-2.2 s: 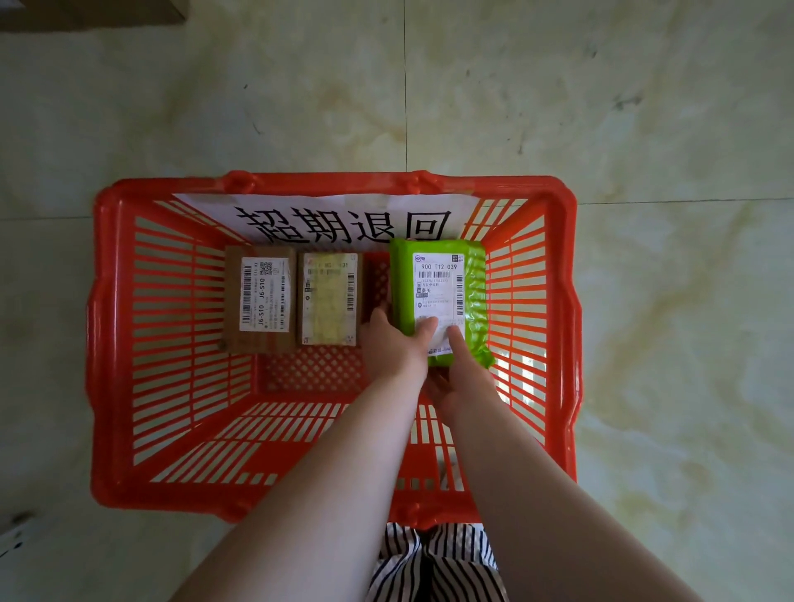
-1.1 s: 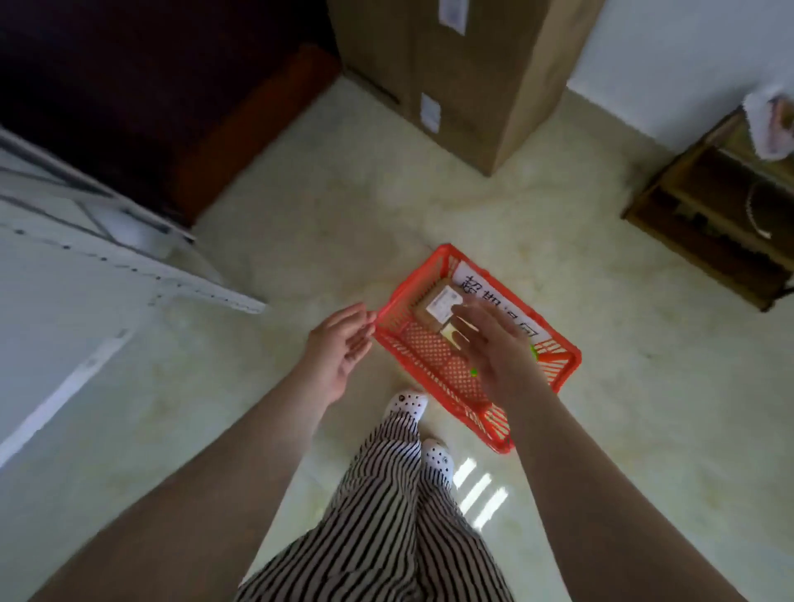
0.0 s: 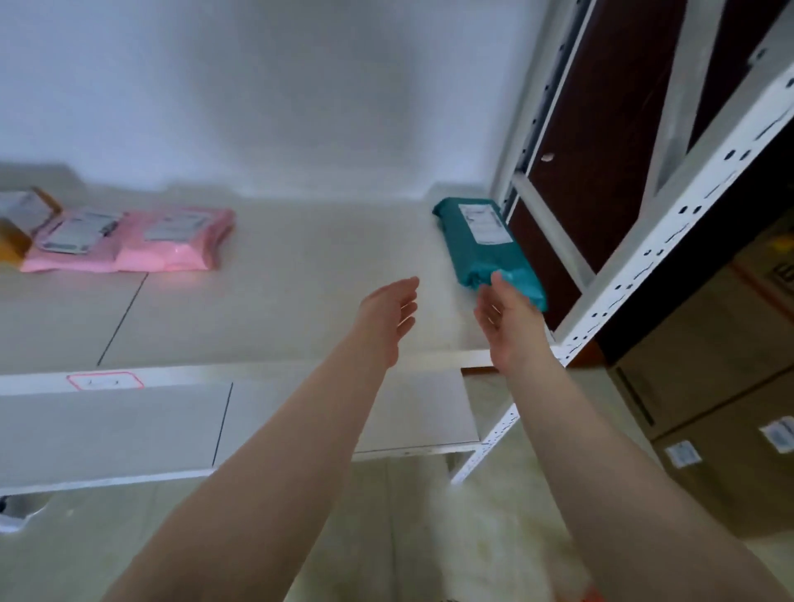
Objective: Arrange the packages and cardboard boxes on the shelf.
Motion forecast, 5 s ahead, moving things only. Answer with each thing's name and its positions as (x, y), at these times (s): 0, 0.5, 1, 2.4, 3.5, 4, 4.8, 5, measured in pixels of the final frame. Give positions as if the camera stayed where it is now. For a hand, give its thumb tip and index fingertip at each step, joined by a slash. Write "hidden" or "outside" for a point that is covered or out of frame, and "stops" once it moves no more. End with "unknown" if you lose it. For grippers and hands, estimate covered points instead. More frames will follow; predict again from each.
dark teal package: (489, 248) (489, 248) (465, 253) (204, 221) (217, 216) (228, 216) (244, 210) (248, 210)
left hand: (420, 283)/(418, 286) (466, 233)/(454, 253) (460, 233)/(452, 254) (158, 248)/(157, 226) (176, 239)/(179, 220) (190, 236)/(191, 221) (208, 222)/(209, 218) (214, 221)/(216, 221)
right hand: (490, 275)/(487, 280) (506, 230)/(523, 243) (482, 260)/(499, 260) (203, 237)/(233, 218) (217, 226)/(252, 216) (232, 224)/(263, 216) (253, 214)/(282, 213) (257, 211)/(287, 212)

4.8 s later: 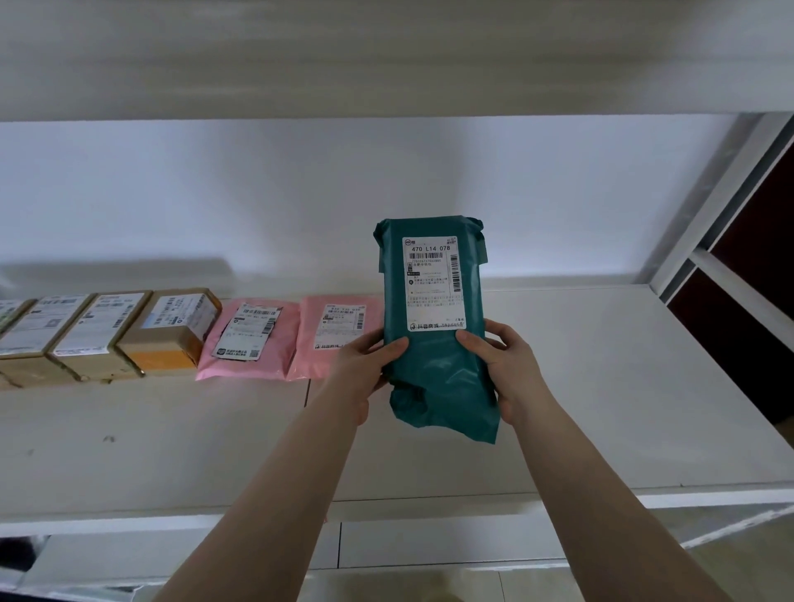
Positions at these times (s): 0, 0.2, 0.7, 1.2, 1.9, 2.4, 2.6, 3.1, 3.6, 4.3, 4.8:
dark teal package: (435, 323) (439, 322) (448, 319) (451, 331) (427, 354) (411, 352) (412, 350) (411, 348) (413, 338) stops
left hand: (408, 342)/(393, 329) (411, 339)/(399, 331) (420, 324)/(406, 324) (417, 327)/(404, 326) (387, 338)/(371, 319) (343, 339)/(316, 323) (339, 337)/(314, 321) (206, 342)/(154, 344) (57, 332)/outside outside outside
right hand: (456, 332)/(471, 322) (460, 328)/(475, 320) (476, 319)/(481, 314) (475, 323)/(481, 326) (447, 336)/(465, 339) (427, 346)/(443, 325) (428, 342)/(441, 321) (417, 317)/(437, 307) (156, 322)/(190, 316) (128, 331)/(180, 304) (138, 328)/(187, 303)

